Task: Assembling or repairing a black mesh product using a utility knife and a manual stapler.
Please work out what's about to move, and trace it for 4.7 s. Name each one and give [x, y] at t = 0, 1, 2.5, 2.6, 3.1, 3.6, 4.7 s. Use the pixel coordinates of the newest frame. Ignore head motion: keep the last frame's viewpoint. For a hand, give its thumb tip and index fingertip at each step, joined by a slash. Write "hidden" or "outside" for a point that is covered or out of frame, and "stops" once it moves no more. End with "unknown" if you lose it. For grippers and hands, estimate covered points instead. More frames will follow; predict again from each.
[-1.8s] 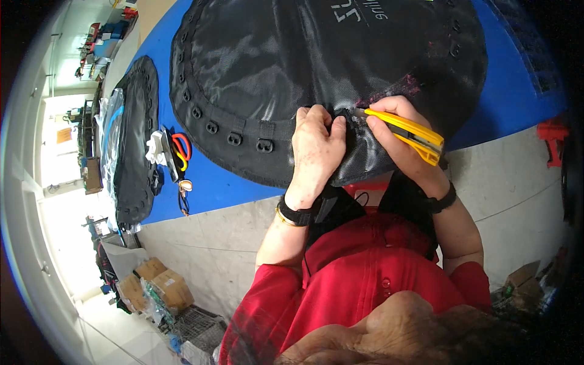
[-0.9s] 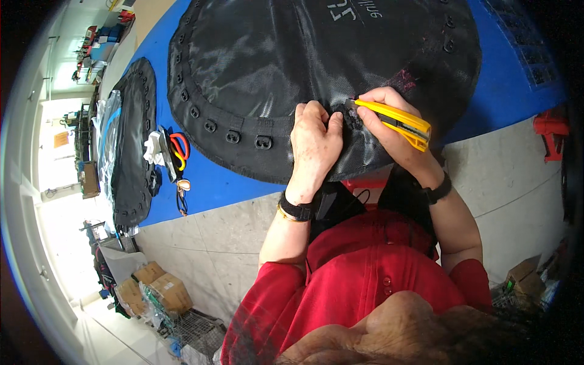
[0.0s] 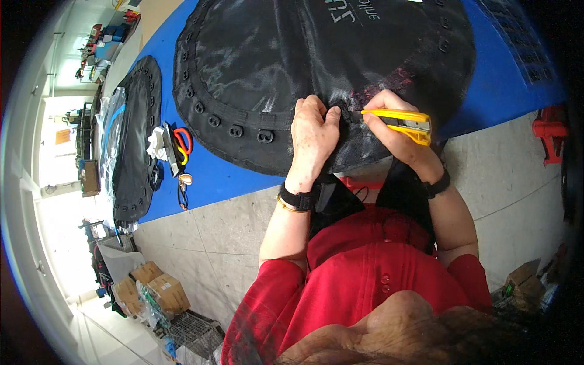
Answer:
yellow utility knife: [400, 122] [395, 110] [400, 126] [403, 122] [396, 121] [401, 122] [380, 107]
right hand: [368, 114]/[371, 111] [361, 99]/[364, 93] [367, 114]/[371, 112] [368, 109]/[371, 106] [364, 109]/[366, 102] [364, 113]/[369, 112] [353, 109]/[359, 103]

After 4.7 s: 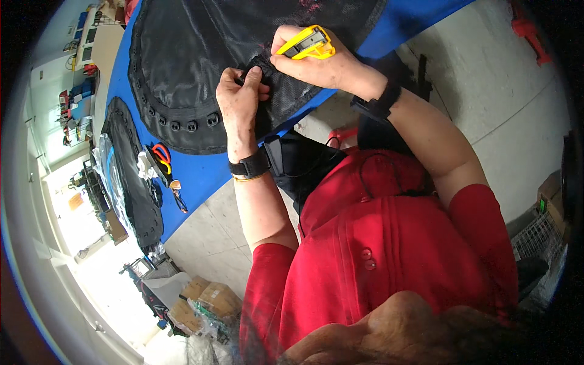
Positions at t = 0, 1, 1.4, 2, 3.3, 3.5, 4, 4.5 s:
yellow utility knife: [304, 45] [305, 34] [332, 11] [309, 6] [354, 3] [353, 8] [360, 37] [409, 28]
round black mesh trampoline mat with logo: [233, 41] [231, 39] [233, 36] [233, 36] [226, 36] [227, 34] [213, 28] [208, 13]
left hand: [258, 67]/[250, 77] [258, 67]/[250, 77] [240, 84]/[224, 80] [363, 240]/[413, 258] [242, 69]/[235, 71] [268, 58]/[258, 73] [270, 62]/[265, 82] [269, 59]/[269, 74]
right hand: [277, 60]/[281, 51] [273, 55]/[278, 47] [288, 30]/[291, 25] [308, 1]/[305, 6] [318, 10]/[315, 8] [322, 13]/[319, 12] [324, 37]/[324, 27] [377, 19]/[376, 15]

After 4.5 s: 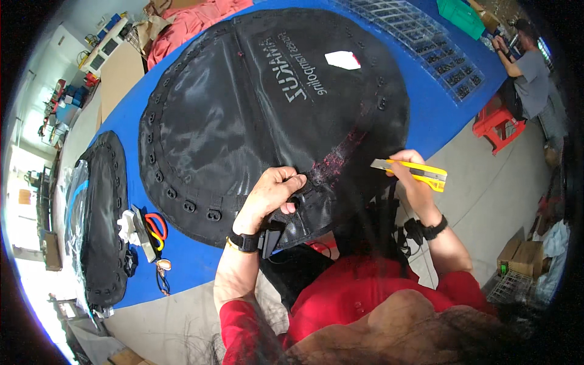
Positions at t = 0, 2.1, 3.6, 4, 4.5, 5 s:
yellow utility knife: [413, 172] [326, 84] [329, 114] stops
round black mesh trampoline mat with logo: [269, 114] [271, 121] [270, 126] stops
left hand: [305, 177]/[301, 190] [305, 156]/[299, 167] stops
right hand: [395, 164]/[393, 160] [297, 100]/[296, 99] [311, 135]/[313, 130] stops

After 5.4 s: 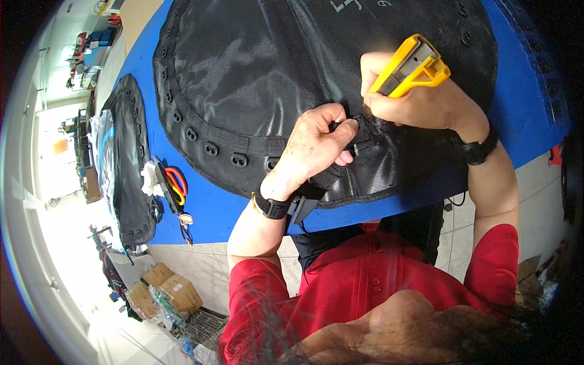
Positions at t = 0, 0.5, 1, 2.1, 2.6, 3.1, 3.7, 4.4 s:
yellow utility knife: [408, 69] [409, 76] [411, 76] [410, 73] [410, 69] [410, 75] [417, 67] [401, 90]
right hand: [372, 96]/[380, 93] [375, 100]/[381, 98] [380, 100]/[384, 97] [375, 99]/[382, 94] [377, 100]/[379, 96] [380, 104]/[383, 99] [376, 98]/[383, 96] [380, 129]/[382, 122]

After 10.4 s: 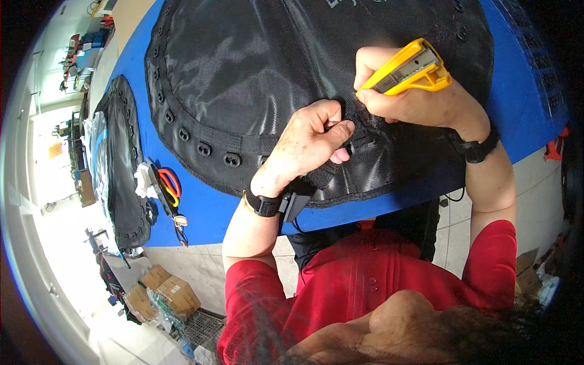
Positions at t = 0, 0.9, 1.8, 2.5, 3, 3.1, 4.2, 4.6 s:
yellow utility knife: [406, 70] [412, 68] [411, 77] [406, 31] [448, 61] [455, 64] [434, 54] [420, 54]
round black mesh trampoline mat with logo: [306, 68] [306, 69] [307, 68] [306, 58] [295, 47] [292, 37] stops
left hand: [354, 126]/[333, 138] [354, 125]/[332, 137] [353, 124]/[332, 136] [354, 119]/[335, 129] [311, 167]/[300, 154] [296, 283]/[293, 270] outside [393, 293]/[390, 280]
right hand: [368, 100]/[374, 92] [369, 100]/[377, 92] [377, 106]/[381, 100] [376, 49]/[375, 52] [418, 56]/[414, 62] [426, 57]/[418, 60] [404, 56]/[393, 56] [394, 59]/[385, 58]

